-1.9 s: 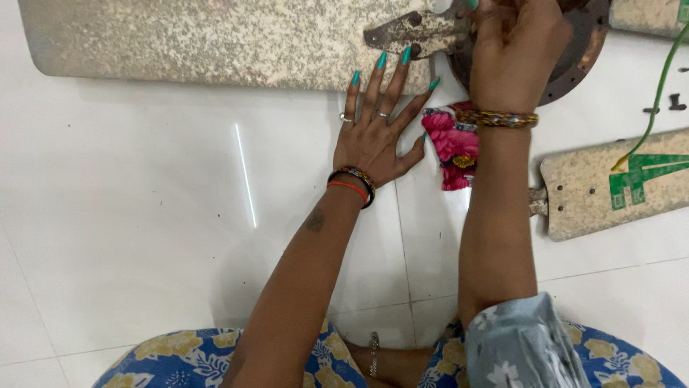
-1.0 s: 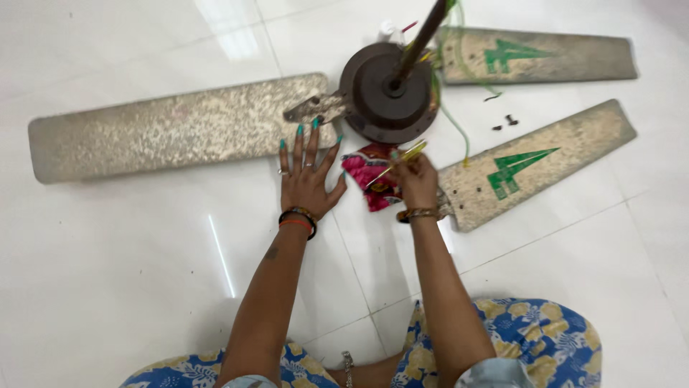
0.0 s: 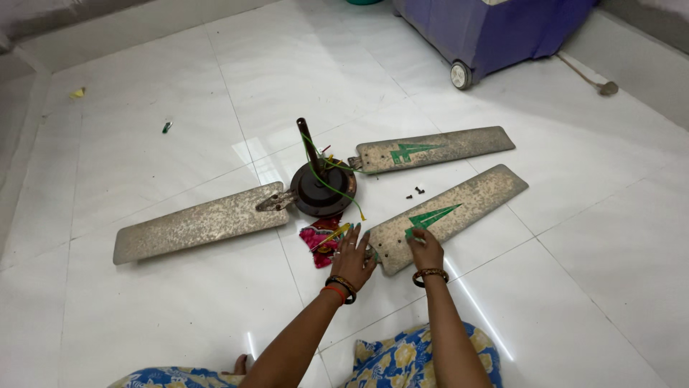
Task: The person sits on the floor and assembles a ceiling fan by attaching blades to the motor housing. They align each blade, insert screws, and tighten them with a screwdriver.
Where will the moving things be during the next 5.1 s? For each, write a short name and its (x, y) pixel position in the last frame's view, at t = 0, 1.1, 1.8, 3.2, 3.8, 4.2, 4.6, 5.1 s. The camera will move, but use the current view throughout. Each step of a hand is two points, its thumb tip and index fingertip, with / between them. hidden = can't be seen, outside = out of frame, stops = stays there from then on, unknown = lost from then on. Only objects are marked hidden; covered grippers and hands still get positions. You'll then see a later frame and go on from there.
dark fan motor housing with downrod: (323, 188) (333, 178) (340, 182) stops
speckled fan blade: (202, 223) (243, 147) (294, 105) (279, 114) stops
speckled fan blade with green logo: (447, 218) (448, 216) (453, 222) (260, 196) (219, 257) (217, 269) stops
left hand: (373, 258)/(364, 231) (340, 199)/(301, 182) (328, 201)/(313, 175) (281, 251)/(215, 200) (248, 271)/(243, 223) (250, 278)/(251, 232) stops
right hand: (407, 236)/(412, 228) (423, 251)/(426, 225) (434, 263)/(425, 227) (281, 233)/(279, 235) (305, 240)/(305, 237) (360, 258)/(361, 253) (410, 241)/(421, 222) (433, 248)/(441, 226)

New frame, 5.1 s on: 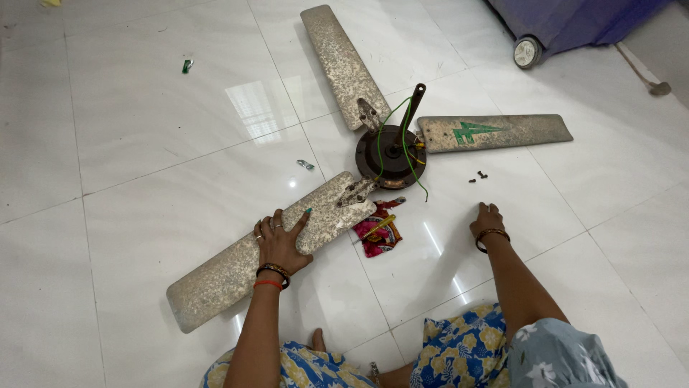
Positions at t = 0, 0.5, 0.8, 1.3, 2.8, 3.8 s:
speckled fan blade: (343, 67) (343, 67) (343, 67) (338, 68) (371, 63) (369, 64)
small black screw: (481, 205) (402, 209) (369, 175) hidden hidden (361, 169)
right hand: (474, 225)/(481, 203) (409, 215)/(408, 208) (378, 172)/(375, 171) (400, 172)/(398, 165) (398, 181)/(400, 174) (371, 169)/(373, 165)

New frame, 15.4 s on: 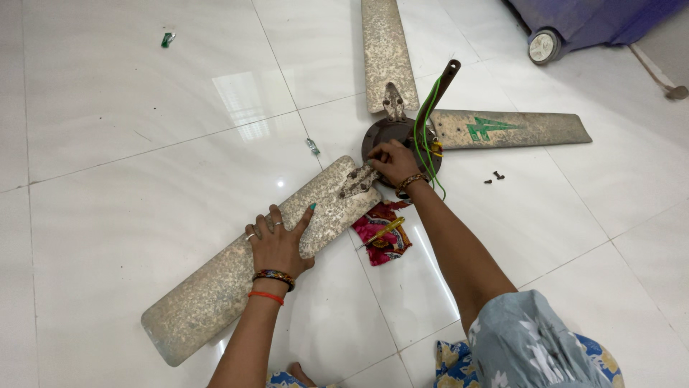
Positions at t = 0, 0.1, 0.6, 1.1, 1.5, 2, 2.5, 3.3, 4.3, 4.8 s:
speckled fan blade with green logo: (262, 259) (261, 259) (262, 260) (260, 259) (259, 261) (259, 260) (256, 263) (259, 265) (276, 254) (286, 242)

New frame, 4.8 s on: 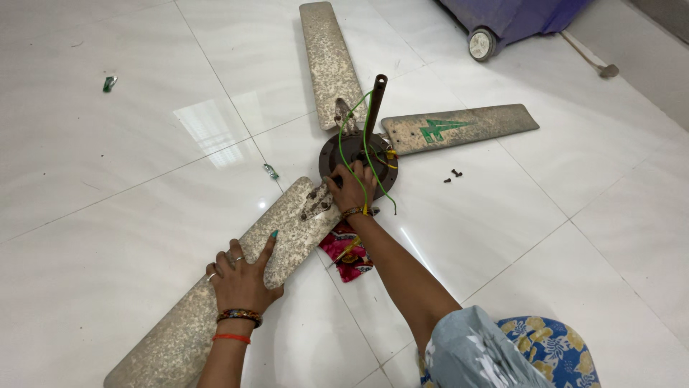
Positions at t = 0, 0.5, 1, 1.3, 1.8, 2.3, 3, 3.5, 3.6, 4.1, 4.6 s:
speckled fan blade with green logo: (226, 290) (225, 291) (224, 298) (223, 300) (224, 294) (221, 284) (212, 277) stops
small black screw: (447, 180) (447, 180) (447, 180) (447, 180) (447, 180) (447, 180) (447, 180) (425, 187) (421, 190) (379, 220) (332, 187)
left hand: (281, 292)/(271, 236) (280, 293)/(271, 236) (281, 293)/(271, 237) (280, 293)/(271, 237) (280, 293)/(270, 237) (275, 284)/(267, 236) (326, 275)/(308, 241) (329, 277)/(312, 241) (332, 276)/(312, 240) (336, 275)/(311, 242) (332, 276)/(307, 244)
right hand: (326, 181)/(334, 177) (326, 183)/(333, 178) (327, 183)/(333, 180) (327, 182)/(335, 180) (366, 194)/(375, 166) (361, 197)/(374, 168) (404, 201)/(431, 173) (416, 204)/(420, 189) (416, 209)/(415, 193) (385, 224)/(379, 216) (337, 185)/(330, 180)

